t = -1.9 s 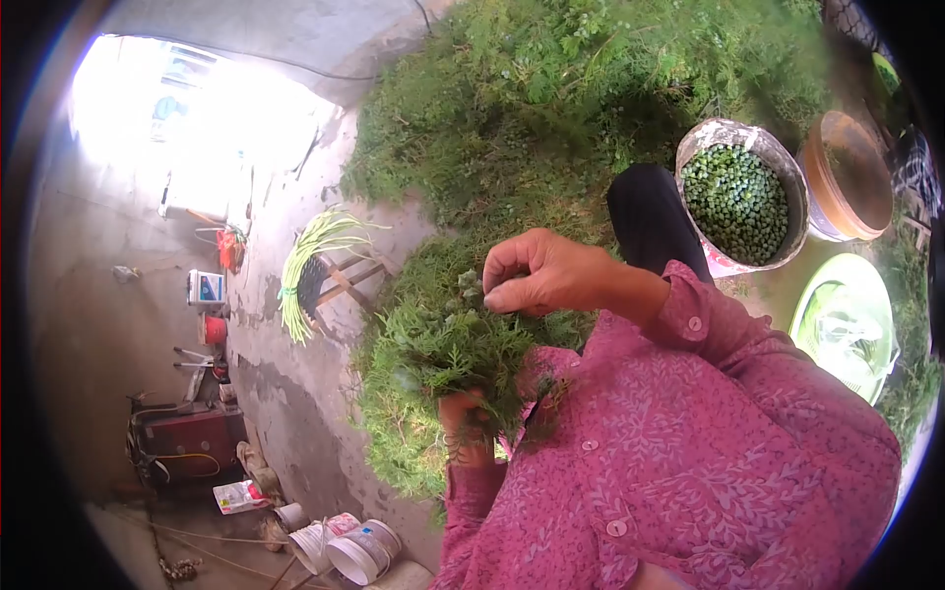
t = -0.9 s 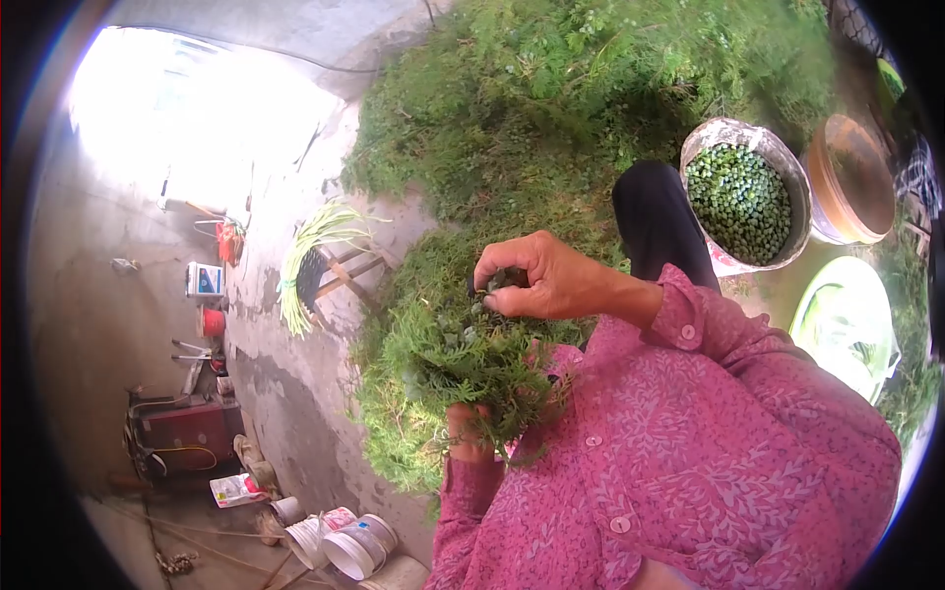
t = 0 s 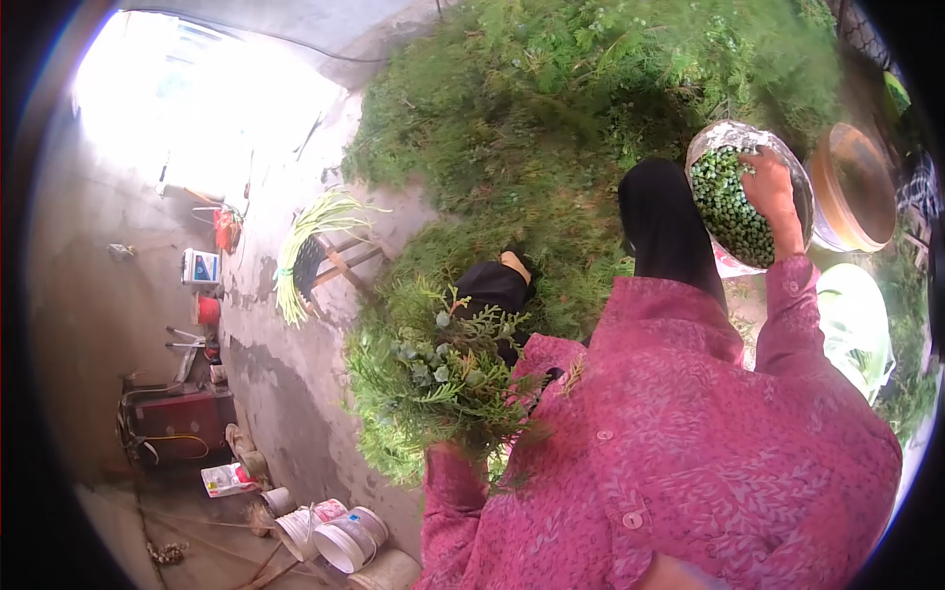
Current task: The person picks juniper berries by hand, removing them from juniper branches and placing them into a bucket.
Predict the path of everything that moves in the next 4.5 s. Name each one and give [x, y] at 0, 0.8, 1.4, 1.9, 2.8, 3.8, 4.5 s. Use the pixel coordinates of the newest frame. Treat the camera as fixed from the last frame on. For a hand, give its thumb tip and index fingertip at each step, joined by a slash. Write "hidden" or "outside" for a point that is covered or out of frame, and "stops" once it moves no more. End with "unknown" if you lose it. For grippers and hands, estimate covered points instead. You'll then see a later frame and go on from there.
juniper branch with berries: [440, 369] [455, 377] [440, 372] [441, 360] [434, 349] [435, 340] [438, 332]
left hand: [445, 395]/[444, 367] [453, 372]/[455, 343] [434, 409]/[439, 379] [429, 384]/[436, 353] [421, 379]/[433, 349] [414, 359]/[431, 346] [451, 372]/[455, 326]
right hand: [747, 163]/[746, 147] [489, 300]/[479, 277] [546, 262]/[529, 259] [549, 215]/[549, 234] [502, 345]/[481, 326] [530, 309]/[530, 314] [495, 327]/[478, 308]

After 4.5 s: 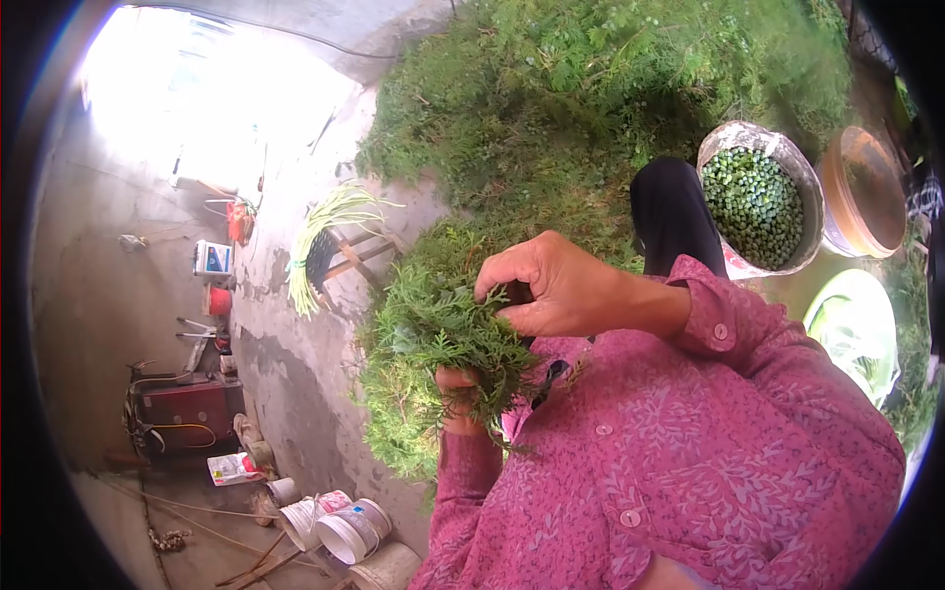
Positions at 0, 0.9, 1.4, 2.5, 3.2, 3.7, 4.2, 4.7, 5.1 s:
juniper branch with berries: [446, 324] [445, 310] [441, 297] [415, 288] [425, 296] [421, 297] [418, 304] [410, 295] [404, 305]
left hand: [458, 364]/[464, 320] [451, 353]/[471, 311] [441, 342]/[461, 311] [471, 302]/[466, 271] [462, 297]/[468, 274] [483, 299]/[472, 271] [463, 309]/[461, 276] [469, 306]/[465, 281] [464, 312]/[447, 294]
right hand: [500, 319]/[485, 301] [508, 322]/[491, 296] [637, 123]/[626, 120] [470, 296]/[461, 269] [484, 291]/[482, 281] [455, 285]/[466, 264] [452, 278]/[443, 267] [463, 272]/[452, 251] [449, 310]/[440, 286]

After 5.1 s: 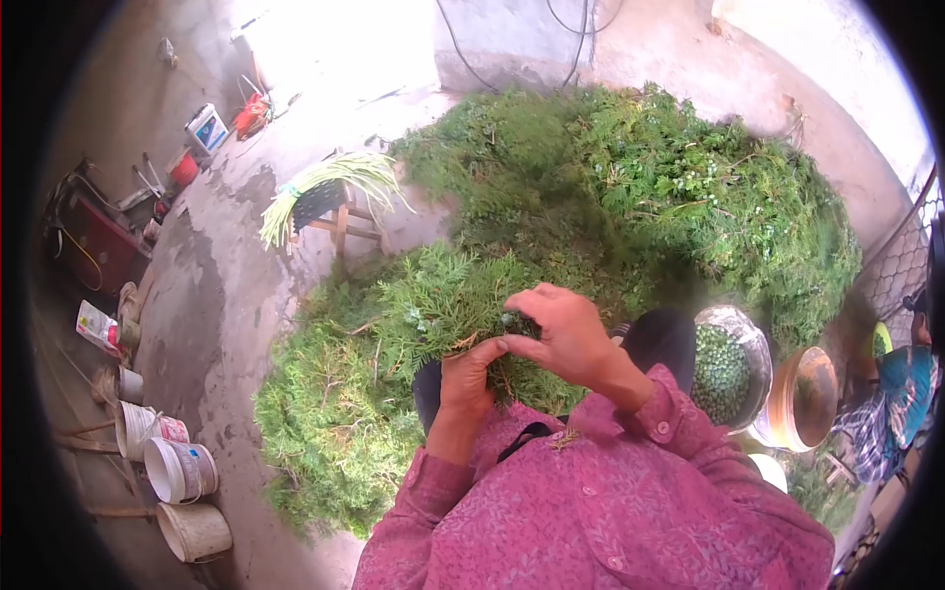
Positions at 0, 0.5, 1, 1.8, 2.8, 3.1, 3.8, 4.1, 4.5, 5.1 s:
juniper branch with berries: [447, 302] [464, 308] [478, 319] [488, 320] [496, 328] [475, 320] [492, 321] [482, 302] [500, 306] [500, 317]
left hand: [505, 341]/[492, 317] [500, 360]/[495, 324] [488, 356]/[488, 338] [506, 366]/[494, 327] [507, 381]/[494, 340] [495, 369]/[476, 335] [506, 375]/[498, 338] [510, 358]/[500, 329] [541, 360]/[535, 351] [526, 349]/[522, 336]
right hand: [514, 332]/[520, 307] [559, 290]/[562, 280] [582, 302]/[570, 302] [572, 331]/[544, 300] [589, 336]/[580, 334] [597, 325]/[586, 324] [633, 289]/[634, 289] [747, 332]/[756, 324] [696, 295]/[696, 291] [561, 310]/[563, 278]

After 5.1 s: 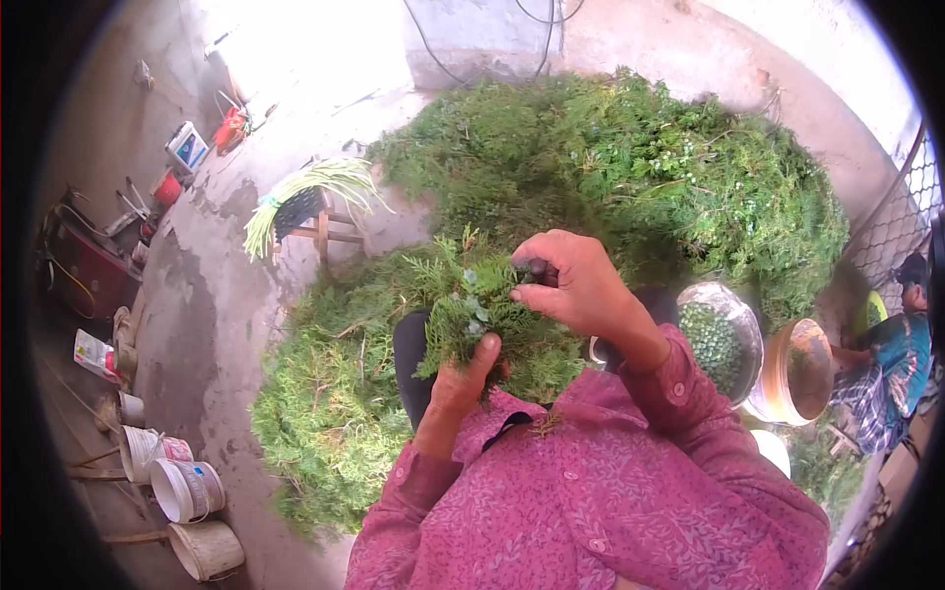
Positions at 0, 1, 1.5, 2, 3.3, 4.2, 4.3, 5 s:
left hand: [496, 336]/[494, 325] [498, 326]/[479, 309] [448, 310]/[494, 310] [445, 316]/[478, 301] [493, 337]/[482, 318] [460, 325]/[492, 315] [452, 319]/[488, 307] [470, 329]/[466, 323]
right hand: [524, 294]/[523, 263] [595, 253]/[600, 231] [518, 302]/[531, 304] [512, 315]/[504, 308] [523, 311]/[521, 300] [526, 329]/[527, 313] [523, 337]/[521, 320] [569, 299]/[559, 301]

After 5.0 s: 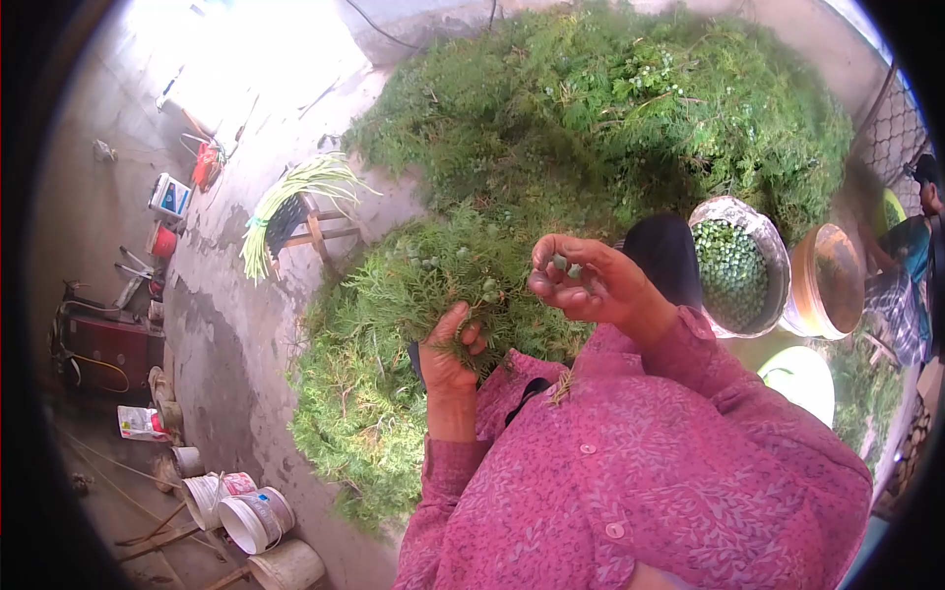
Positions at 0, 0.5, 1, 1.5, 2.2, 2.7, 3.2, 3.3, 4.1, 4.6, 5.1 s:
juniper branch with berries: [440, 285] [446, 282] [471, 268] [477, 270] [476, 275] [477, 280] [471, 280] [476, 278] [479, 271] [475, 277] [494, 282]
left hand: [462, 306]/[459, 300] [476, 305]/[472, 298] [504, 305]/[491, 295] [511, 302]/[495, 285] [493, 312]/[477, 299] [495, 324]/[479, 304] [489, 319]/[478, 308] [499, 317]/[486, 302] [496, 298]/[489, 284] [485, 310]/[470, 295] [504, 315]/[478, 293]
right hand: [556, 255]/[546, 261] [509, 309]/[510, 280] [582, 307]/[575, 304] [561, 286]/[555, 296] [605, 248]/[601, 245] [572, 267]/[575, 258] [615, 254]/[607, 253] [577, 266]/[570, 261] [547, 274]/[557, 262] [692, 205]/[695, 197] [690, 241]/[685, 231]

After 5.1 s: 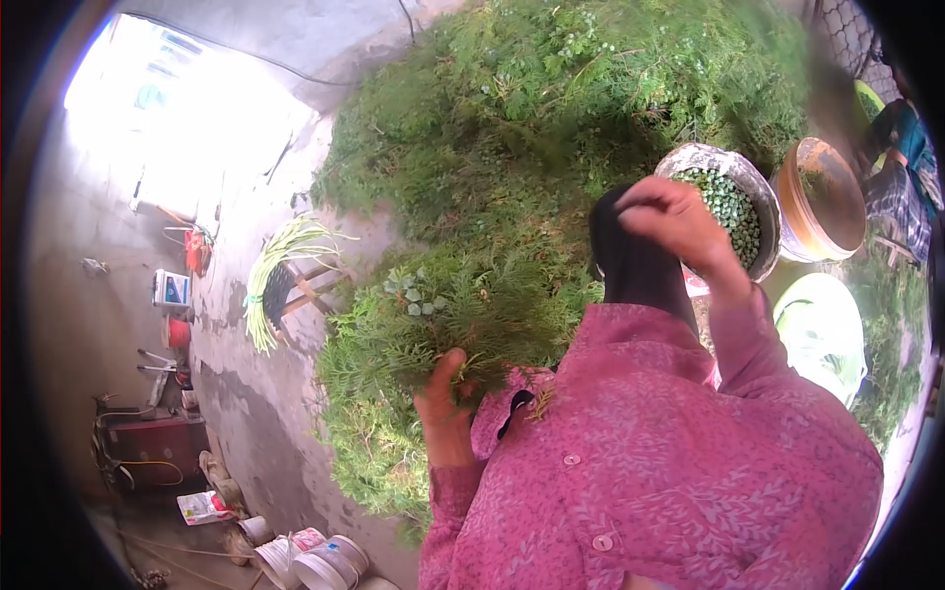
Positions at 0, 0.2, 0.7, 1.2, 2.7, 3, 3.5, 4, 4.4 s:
juniper branch with berries: [443, 322] [441, 327] [436, 329] [433, 326] [444, 337] [447, 332] [457, 340] [455, 343] [467, 343]
left hand: [457, 353]/[434, 334] [453, 359]/[434, 339] [448, 364]/[436, 346] [446, 363]/[434, 349] [452, 350]/[450, 325] [459, 345]/[456, 320] [443, 364]/[440, 337] [464, 358]/[454, 327] [467, 365]/[457, 339]
right hand: [632, 223]/[626, 212] [531, 304]/[528, 274] [528, 304]/[526, 290] [704, 172]/[706, 147] [461, 319]/[452, 302] [475, 295]/[470, 283] [697, 188]/[699, 182] [485, 308]/[491, 294] [513, 245]/[509, 240]

